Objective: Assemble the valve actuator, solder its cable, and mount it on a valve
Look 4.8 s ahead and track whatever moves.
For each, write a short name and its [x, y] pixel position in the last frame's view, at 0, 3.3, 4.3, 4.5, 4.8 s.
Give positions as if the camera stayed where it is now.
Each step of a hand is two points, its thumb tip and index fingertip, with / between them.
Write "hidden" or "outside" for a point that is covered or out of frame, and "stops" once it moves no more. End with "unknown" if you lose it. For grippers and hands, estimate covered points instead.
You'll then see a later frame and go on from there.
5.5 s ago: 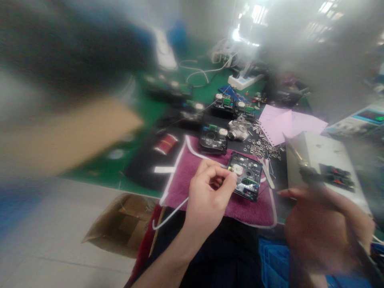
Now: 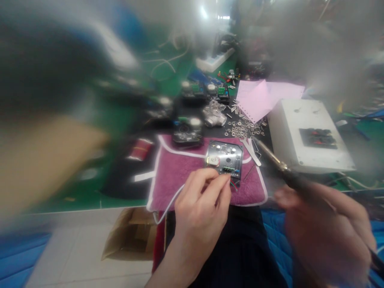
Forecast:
black-handled soldering iron: [306, 189] hidden [311, 211] stops
left hand: [224, 182]/[229, 177] [224, 190]/[226, 186] [228, 180]/[235, 175] stops

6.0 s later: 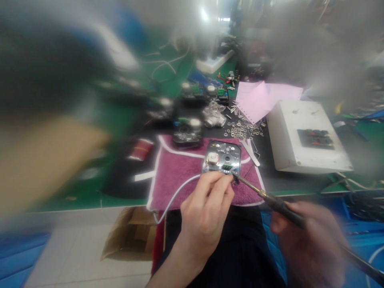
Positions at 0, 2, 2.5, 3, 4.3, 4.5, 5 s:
black-handled soldering iron: [289, 214] hidden hidden [309, 201] [277, 195] [285, 204] [285, 218]

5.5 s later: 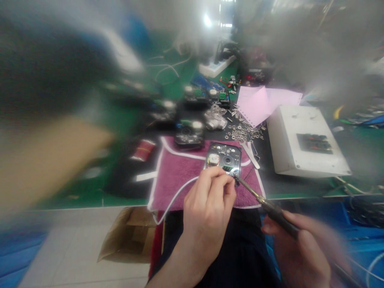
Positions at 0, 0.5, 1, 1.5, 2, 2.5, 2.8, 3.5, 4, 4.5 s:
black-handled soldering iron: [281, 219] [280, 219] [289, 219] [283, 218] [282, 218] [287, 219] [284, 219] stops
right hand: [297, 232]/[288, 216] [296, 230]/[288, 215] [314, 236]/[297, 218] [303, 232]/[293, 215] [301, 233]/[292, 217] [308, 235]/[297, 218] [303, 232]/[295, 217] [288, 226]/[295, 216] [296, 232]/[288, 216] [302, 234]/[293, 218]

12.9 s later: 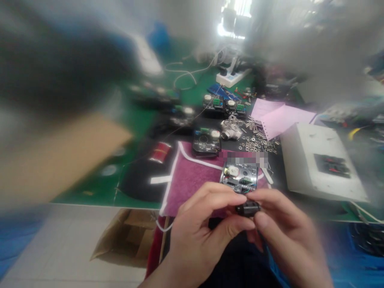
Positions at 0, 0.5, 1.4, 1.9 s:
small black plastic part: [248, 208] [254, 214] [276, 180] [249, 168]
left hand: [248, 222]/[245, 202] [247, 225]/[249, 212] [223, 200]/[224, 196] [214, 190]/[215, 188]
right hand: [253, 213]/[249, 201] [265, 209]/[248, 220] [288, 184]/[276, 172] [260, 173]/[251, 167]

